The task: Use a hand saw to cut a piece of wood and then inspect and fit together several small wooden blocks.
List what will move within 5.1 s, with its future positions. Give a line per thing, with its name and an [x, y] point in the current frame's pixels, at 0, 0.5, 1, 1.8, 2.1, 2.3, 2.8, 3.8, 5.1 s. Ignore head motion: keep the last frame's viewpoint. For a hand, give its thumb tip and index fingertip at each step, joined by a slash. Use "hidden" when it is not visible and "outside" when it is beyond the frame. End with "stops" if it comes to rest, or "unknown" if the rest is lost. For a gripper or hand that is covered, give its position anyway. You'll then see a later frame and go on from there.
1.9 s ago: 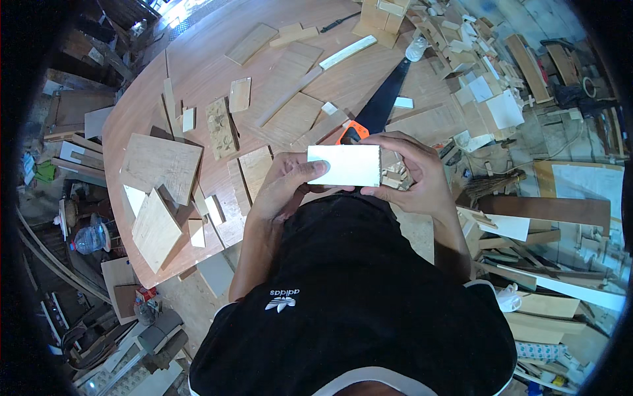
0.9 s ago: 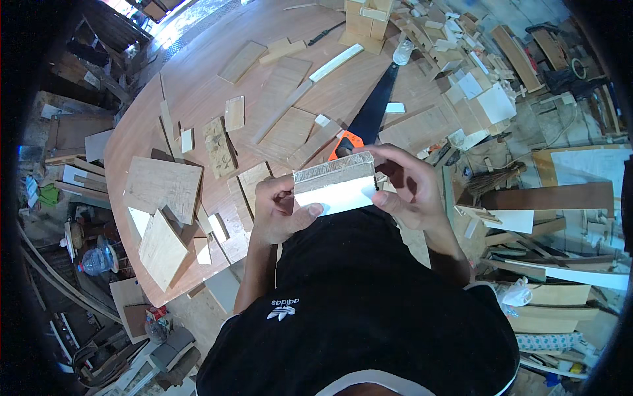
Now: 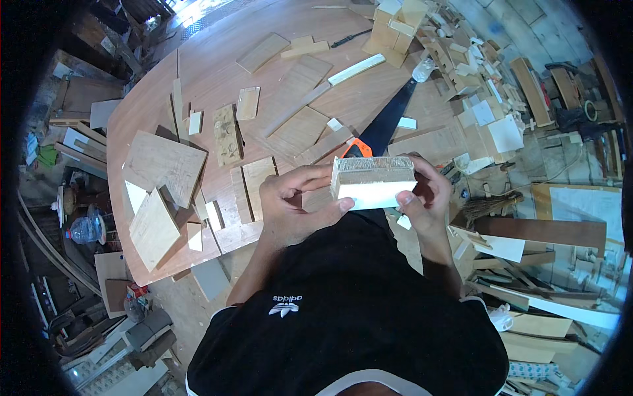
white-faced wooden block: [376, 189] [369, 166] [366, 156] [322, 184] [322, 185] [323, 185] [332, 182] [335, 214] [384, 145]
white-faced wooden block: [373, 164] [361, 146] [337, 155] [331, 169] [326, 170] [326, 169] [332, 167] [336, 197] [350, 173]
left hand: [346, 205]/[339, 168] [340, 167]/[339, 158] [303, 143]/[332, 154] [263, 144]/[300, 138] [264, 144]/[289, 142] [267, 144]/[291, 144] [281, 139]/[302, 145] [276, 174]/[298, 173] [345, 191]/[338, 152]
right hand: [393, 194]/[395, 161] [392, 163]/[386, 153] [393, 154]/[385, 154] [343, 201]/[358, 166] [336, 200]/[352, 162] [335, 199]/[348, 162] [339, 196]/[351, 164] [340, 218]/[346, 185] [420, 153]/[401, 139]

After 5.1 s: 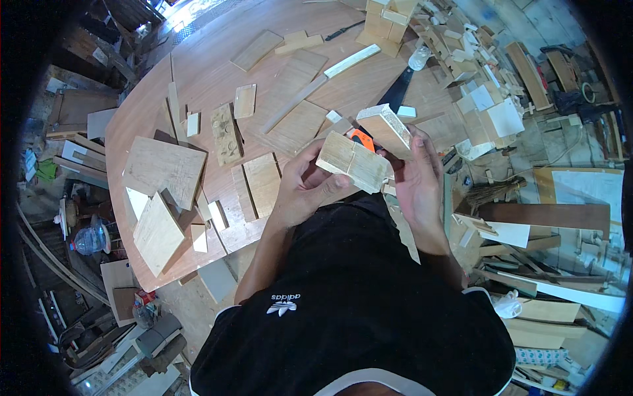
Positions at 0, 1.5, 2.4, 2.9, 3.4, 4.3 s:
white-faced wooden block: [386, 130] [329, 169] [329, 169] [329, 169] [329, 169] hidden
white-faced wooden block: [353, 162] [312, 137] [323, 125] [303, 110] [283, 109] [247, 107]
hand saw with orange handle: [392, 101] [392, 101] [404, 123] [367, 118] [326, 121] [327, 127]
left hand: [349, 181]/[339, 141] [319, 157]/[305, 123] [331, 140]/[318, 109] [320, 122]/[298, 95] [296, 126]/[281, 101] [284, 115]/[267, 97]
right hand: [422, 138]/[402, 125] [352, 167]/[354, 154] [380, 170]/[389, 181] [374, 224]/[382, 223] [367, 238]/[371, 224] [371, 244]/[371, 225]

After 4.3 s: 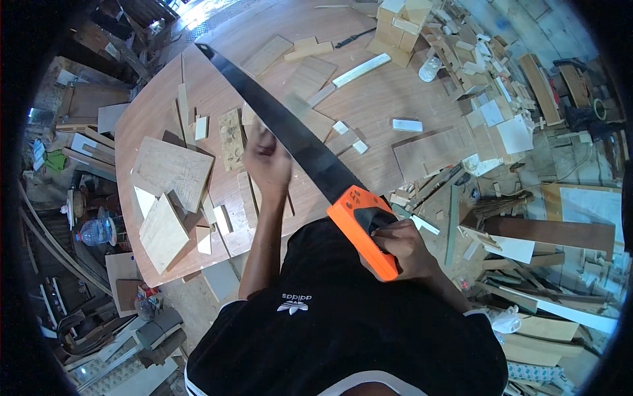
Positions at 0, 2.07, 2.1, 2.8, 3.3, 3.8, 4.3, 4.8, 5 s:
white-faced wooden block: hidden [331, 184] [331, 185] [296, 162] [299, 162] [304, 162] [309, 161] [339, 134] [334, 149]
white-faced wooden block: [251, 121] [273, 179] [272, 179] [269, 155] [278, 159] [283, 162] [284, 158] [280, 158] [290, 160]
hand saw with orange handle: [318, 162] [349, 122] stops
left hand: [287, 130]/[271, 111] [256, 162]/[267, 160] [254, 164]/[265, 161] [268, 172]/[268, 132] [289, 187]/[279, 130] [300, 188]/[288, 132] [297, 176]/[288, 132] [276, 172]/[258, 143] [289, 180]/[265, 143]
right hand: [367, 263]/[368, 244] [344, 199]/[343, 180] [340, 197]/[340, 179] [307, 181]/[310, 147] [311, 189]/[312, 149] [316, 190]/[318, 149] [319, 186]/[318, 146] [348, 159]/[355, 123] [341, 170]/[343, 132]

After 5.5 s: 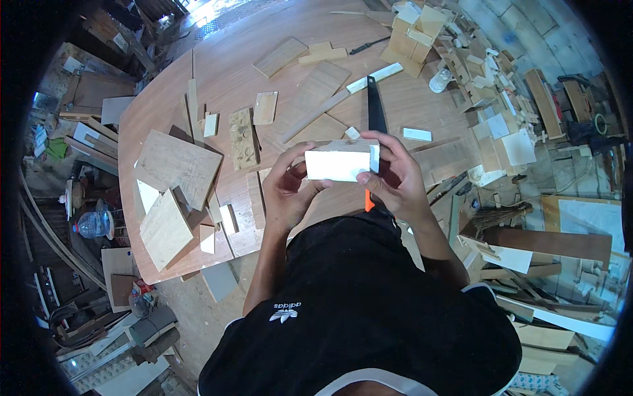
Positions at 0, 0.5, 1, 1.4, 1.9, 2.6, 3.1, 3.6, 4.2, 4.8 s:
white-faced wooden block: [356, 149] [364, 146] [364, 145] [366, 145] [367, 142] [362, 139] [363, 140] [361, 141] [357, 151] [362, 150]
white-faced wooden block: [337, 164] [360, 169] [363, 169] [365, 169] [367, 165] [363, 163] [364, 167] [363, 166] [356, 180] [368, 176]
left hand: [334, 183]/[310, 141] [338, 182]/[319, 154] [343, 181]/[329, 154] [341, 181]/[329, 156] [346, 178]/[332, 155] [349, 184]/[328, 152] [345, 185]/[323, 155] [347, 186]/[323, 156] [333, 203]/[315, 166] [354, 207]/[327, 168]
right hand: [360, 177]/[364, 136] [378, 184]/[408, 143] [384, 186]/[405, 156] [388, 181]/[407, 151] [392, 176]/[407, 162] [384, 187]/[404, 159] [372, 189]/[400, 163] [375, 193]/[400, 163] [376, 210]/[398, 173] [390, 193]/[408, 170]

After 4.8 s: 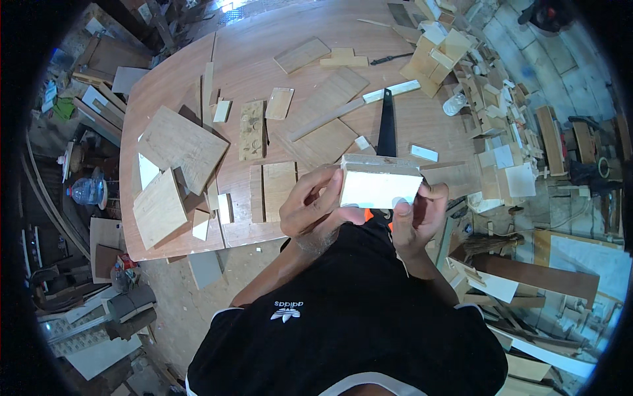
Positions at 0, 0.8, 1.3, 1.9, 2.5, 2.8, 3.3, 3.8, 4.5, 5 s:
white-faced wooden block: [380, 160] [381, 152] [362, 158] [357, 156] [385, 160] [385, 157] [383, 151] stops
white-faced wooden block: [381, 187] [395, 171] [396, 167] [387, 171] [381, 184] [384, 181] [380, 175] stops
left hand: [363, 215]/[343, 173] [370, 196]/[356, 162] [373, 194]/[357, 161] [362, 190]/[352, 161] [359, 197]/[349, 164] [357, 191]/[348, 160] [361, 193]/[344, 155] [361, 190]/[349, 160] [356, 184]/[347, 158] [361, 192]/[345, 156]
right hand: [399, 206]/[419, 187] [419, 182]/[420, 175] [421, 180]/[418, 172] [409, 185]/[419, 176] [400, 201]/[426, 174] [400, 199]/[420, 164] [394, 202]/[418, 159] [397, 197]/[418, 154] [397, 188]/[418, 150] [403, 181]/[413, 151]

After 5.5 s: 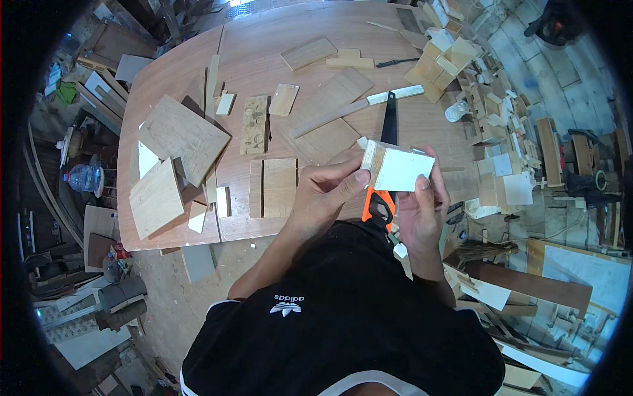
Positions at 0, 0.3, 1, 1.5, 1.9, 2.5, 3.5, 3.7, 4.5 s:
white-faced wooden block: [374, 150] [391, 155] [380, 155] [387, 178] [388, 176] [386, 175] [380, 162] stops
white-faced wooden block: [402, 170] [402, 178] [372, 180] [364, 182] [367, 181] [366, 181] [378, 191] [387, 187] [375, 185]
left hand: [367, 179]/[374, 156] [364, 187]/[374, 164] [334, 175]/[327, 145] [373, 203]/[383, 156] [377, 202]/[381, 156] [375, 203]/[382, 157] [354, 211]/[349, 160] [350, 216]/[349, 141] [352, 186]/[355, 157]
right hand: [420, 177]/[422, 147] [421, 184]/[427, 150] [395, 193]/[445, 142] [372, 192]/[411, 140] [375, 191]/[408, 141] [374, 190]/[400, 142] [398, 199]/[426, 147] [407, 189]/[419, 145] [394, 196]/[423, 145]

